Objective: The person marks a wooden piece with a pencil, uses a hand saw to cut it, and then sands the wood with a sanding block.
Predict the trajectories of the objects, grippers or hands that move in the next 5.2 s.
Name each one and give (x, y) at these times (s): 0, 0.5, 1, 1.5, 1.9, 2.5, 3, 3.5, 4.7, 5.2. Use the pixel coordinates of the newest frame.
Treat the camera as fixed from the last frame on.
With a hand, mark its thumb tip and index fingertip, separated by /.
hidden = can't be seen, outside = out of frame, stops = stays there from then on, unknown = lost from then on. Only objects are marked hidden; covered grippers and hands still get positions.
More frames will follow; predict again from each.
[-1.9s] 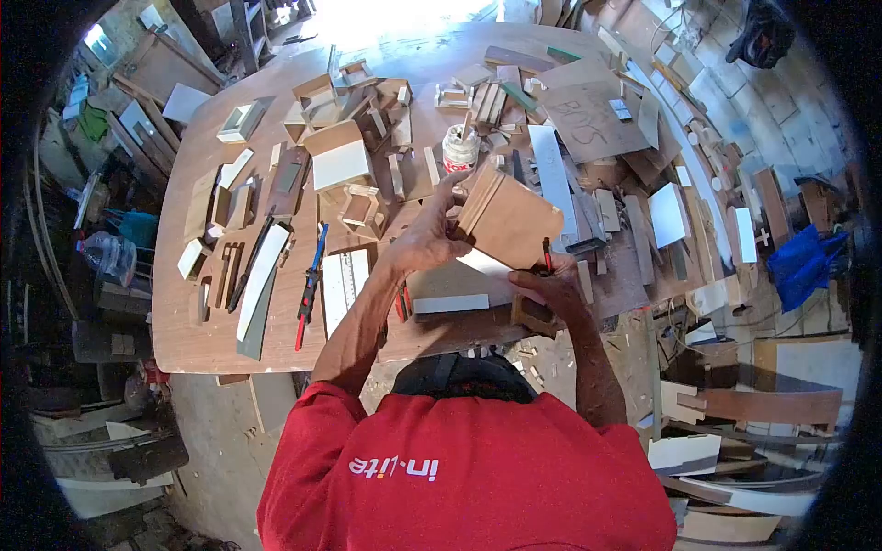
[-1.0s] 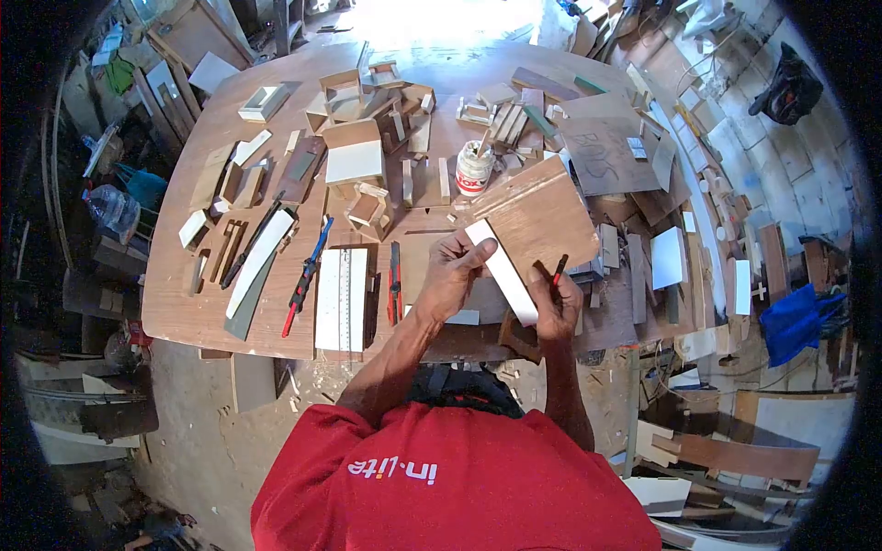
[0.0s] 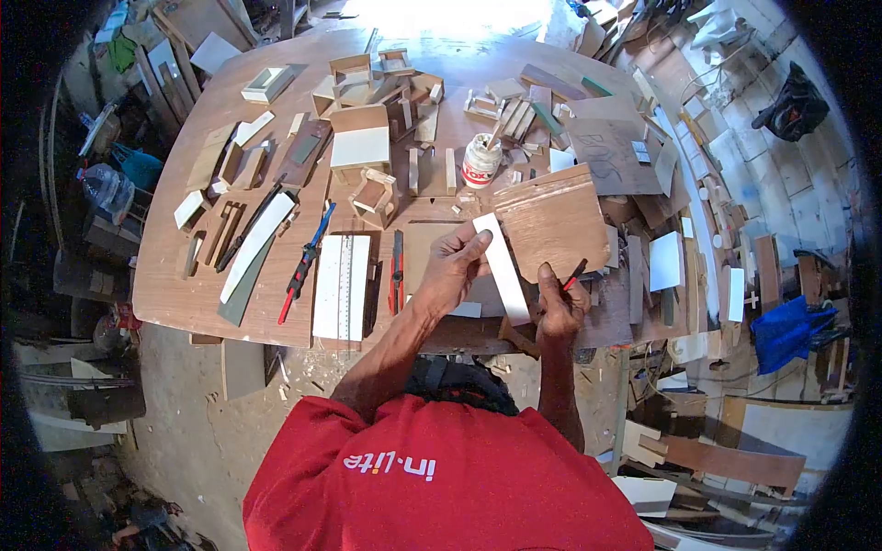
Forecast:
brown plywood panel with raised rail: (550, 225) (540, 227) (534, 226) (532, 225) (528, 223) (527, 223) (527, 228) stops
white-faced wooden strip: (502, 269) (496, 270) (491, 268) (491, 266) (486, 266) stops
red and black pencil: (572, 278) (561, 280) (554, 277) (549, 275) stops
left hand: (490, 228)/(502, 222) (480, 233)/(492, 228) (477, 230)/(488, 226) (475, 230)/(486, 227) (470, 228)/(475, 235) (475, 232)/(478, 224) (475, 231)/(477, 233) stops
right hand: (544, 270)/(542, 283) (533, 274)/(531, 283) (525, 270)/(525, 277) (523, 269)/(522, 269) (520, 265)/(517, 279) (515, 271)/(513, 271) (515, 272)/(512, 274) (518, 275)/(514, 279) (517, 274)/(513, 277) (517, 275)/(514, 286)

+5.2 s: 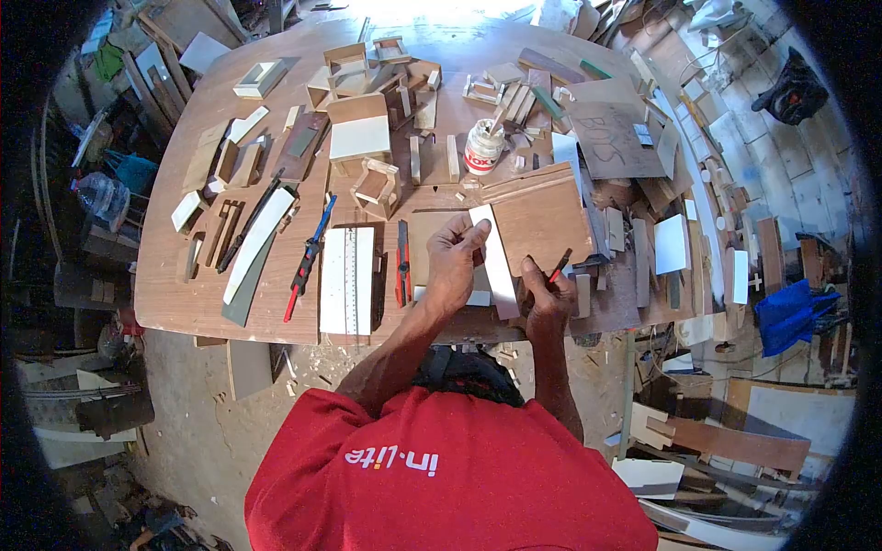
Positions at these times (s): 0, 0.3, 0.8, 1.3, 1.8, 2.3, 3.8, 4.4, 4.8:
brown plywood panel with raised rail: (536, 220) (535, 220) (533, 217) (520, 212) (514, 208) (513, 207) (517, 209) (512, 208) (503, 205)
white-faced wooden strip: (495, 262) (494, 261) (494, 259) (485, 254) (480, 250) (478, 249) (480, 251) (474, 251) (467, 244)
red and black pencil: (558, 269) (557, 268) (556, 262) (548, 254) (546, 261) (543, 261) (514, 241) (510, 265) (563, 283)
left hand: (485, 224)/(489, 223) (485, 224)/(488, 226) (485, 223)/(483, 229) (477, 215)/(473, 219) (467, 213)/(466, 215) (466, 213)/(466, 215) (475, 216)/(472, 221) (468, 217)/(467, 222) (458, 212)/(455, 216)
right hand: (529, 264)/(525, 275) (528, 262)/(522, 272) (527, 259)/(521, 271) (526, 260)/(522, 263) (524, 260)/(519, 258) (517, 252)/(512, 246) (510, 237)/(508, 225) (507, 260)/(505, 253) (562, 267)/(550, 259)

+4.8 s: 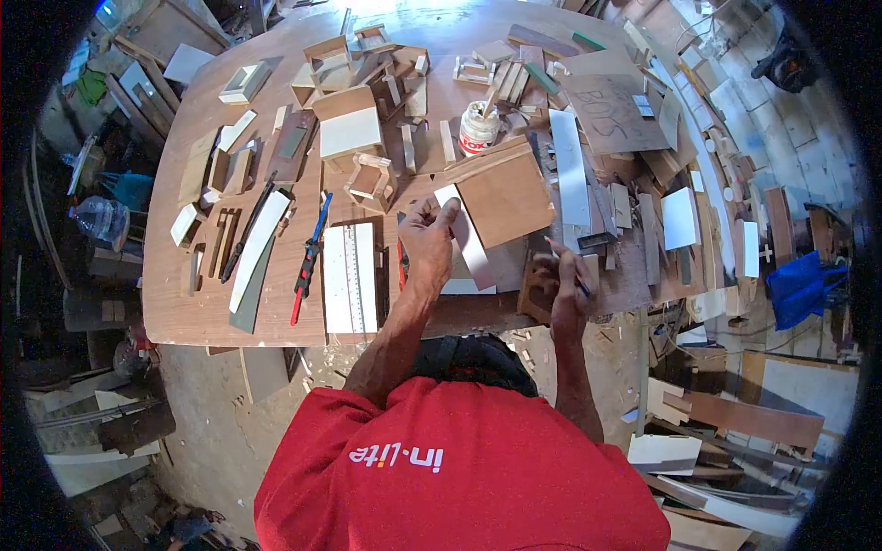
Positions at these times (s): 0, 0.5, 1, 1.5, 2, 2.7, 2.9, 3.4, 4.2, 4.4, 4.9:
brown plywood panel with raised rail: (500, 191) (511, 193) (510, 193) (516, 190) (506, 200) (468, 219) stops
white-faced wooden strip: (466, 236) (460, 249) (460, 253) (475, 256) (465, 271) (467, 284) (468, 283) (478, 277) (479, 246) (478, 247) (472, 246)
red and black pencil: (569, 270) (559, 243) (559, 242) (566, 236) (564, 209) (508, 227) (510, 232) (507, 266) (494, 240) (492, 239) (483, 241)
left hand: (453, 203)/(452, 208) (442, 215)/(448, 211) (442, 221)/(451, 218) (452, 230)/(455, 231) (439, 251)/(437, 246) (438, 273)/(436, 272) (439, 273)/(438, 271) (455, 267)/(451, 265) (474, 280)/(464, 260) stops
right hand: (567, 253)/(554, 246) (539, 216)/(535, 208) (539, 215)/(535, 208) (549, 214)/(543, 206) (548, 190)/(536, 194) (497, 220)/(503, 230) (503, 221)/(509, 232) (498, 283)/(499, 268) (490, 259)/(487, 247) (489, 259)/(486, 247) (483, 258)/(479, 248)

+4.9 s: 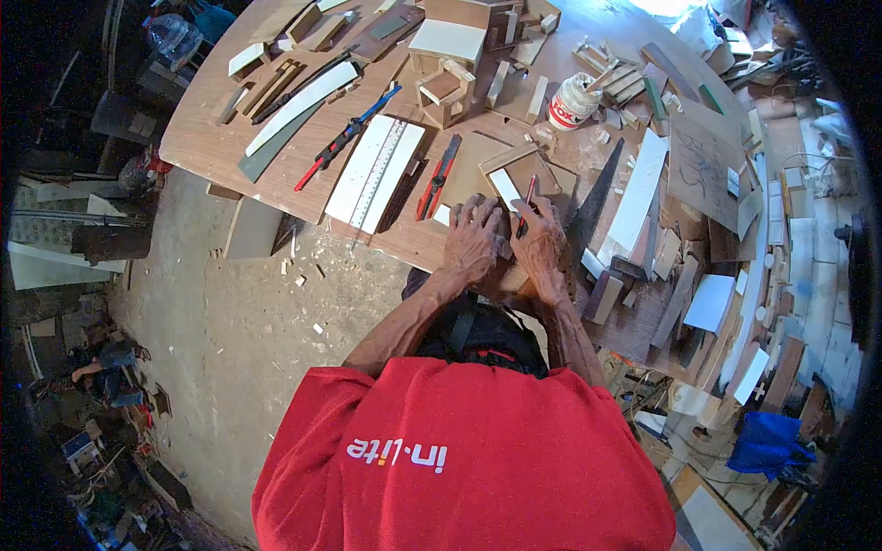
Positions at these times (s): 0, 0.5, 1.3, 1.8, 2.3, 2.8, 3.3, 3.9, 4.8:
red and black pencil: (526, 201) (526, 201) (525, 202) (535, 203) (545, 214) (533, 230) (546, 225) (544, 220) (541, 219)
left hand: (499, 238)/(498, 209) (499, 239)/(499, 203) (494, 190)/(488, 165) (505, 182)/(494, 163) (506, 181)/(499, 161) (498, 179)/(500, 155) stops
right hand: (518, 217)/(519, 205) (518, 218)/(519, 206) (516, 224)/(518, 205) (525, 226)/(526, 206) (532, 233)/(538, 215) (530, 227)/(530, 215) (532, 243)/(542, 224) (531, 242)/(532, 230) (530, 242)/(532, 227)

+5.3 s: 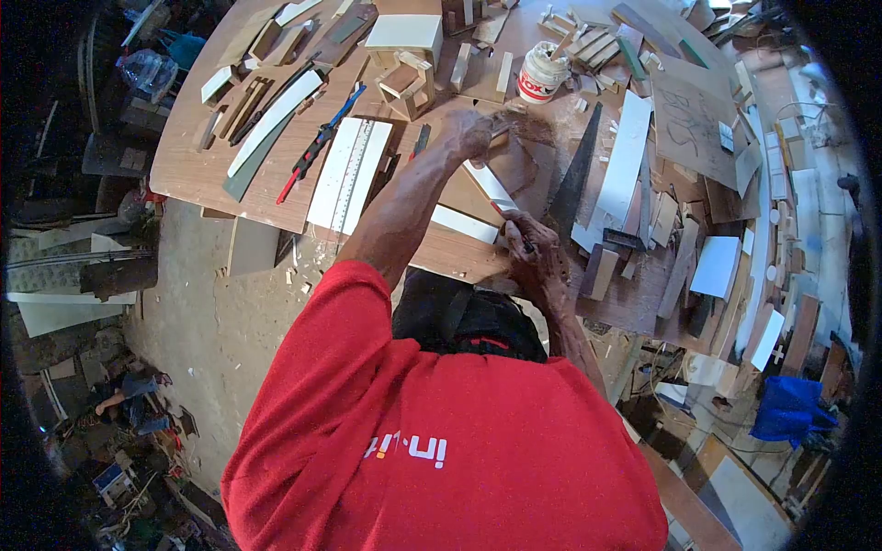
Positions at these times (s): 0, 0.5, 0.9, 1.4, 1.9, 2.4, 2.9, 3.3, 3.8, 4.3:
brown plywood panel with raised rail: (503, 158) (504, 159) (504, 159) (505, 157) (506, 159) (502, 160) (495, 161) (501, 159) (501, 160) (485, 168)
white-faced wooden strip: (491, 187) (492, 188) (491, 186) (490, 184) (492, 188) (496, 195) (531, 185) (530, 182) (547, 182) (527, 186)
red and black pencil: (510, 223) (504, 220) (483, 194) (477, 186) (504, 224) (536, 196) (553, 202) (549, 200) (569, 200) (554, 202)
left hand: (476, 163)/(478, 139) (474, 161)/(476, 143) (475, 162)/(476, 140) (475, 160)/(475, 138) (474, 163)/(476, 142) (476, 166)/(467, 143) (478, 148)/(465, 137) (477, 162)/(462, 147) (473, 171)/(461, 149) (453, 161)/(452, 138)
right hand: (515, 225)/(512, 215) (504, 227)/(504, 212) (483, 205)/(483, 190) (476, 194)/(477, 185) (505, 232)/(506, 218) (523, 228)/(529, 208) (527, 212)/(541, 202) (525, 212)/(536, 199) (545, 214)/(558, 202) (533, 219)/(542, 202)

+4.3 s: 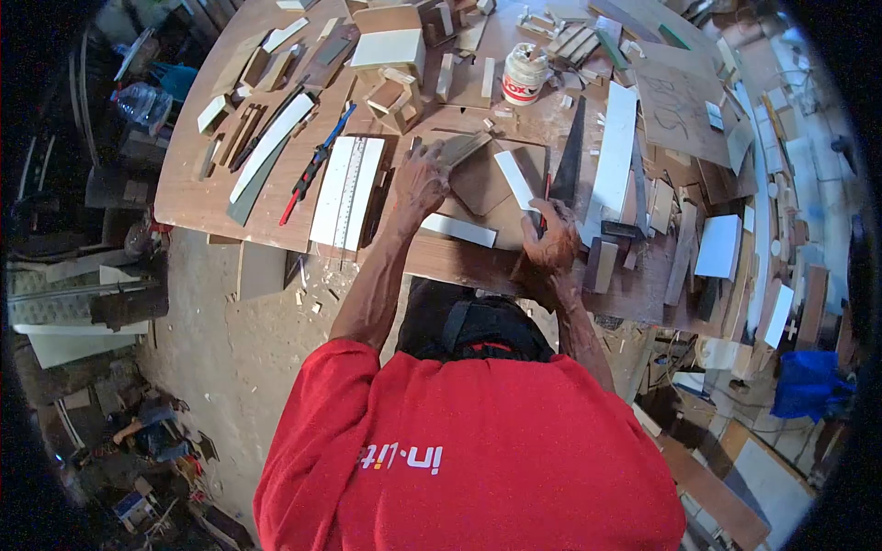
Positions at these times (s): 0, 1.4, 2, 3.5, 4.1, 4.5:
white-faced wooden strip: (518, 186) (478, 194) (471, 195) (467, 195) (468, 191) (466, 176)
red and black pencil: (546, 200) (509, 203) (499, 203) (498, 201) (490, 190) (484, 163)
left hand: (445, 170)/(442, 147) (464, 246)/(462, 223) (469, 256)/(461, 221) (463, 259)/(460, 222) (445, 203)/(439, 172) (445, 186)/(460, 157)
right hand: (528, 218)/(535, 201) (498, 226)/(502, 212) (488, 225)/(492, 213) (485, 224)/(488, 209) (481, 204)/(483, 189) (476, 183)/(478, 168)

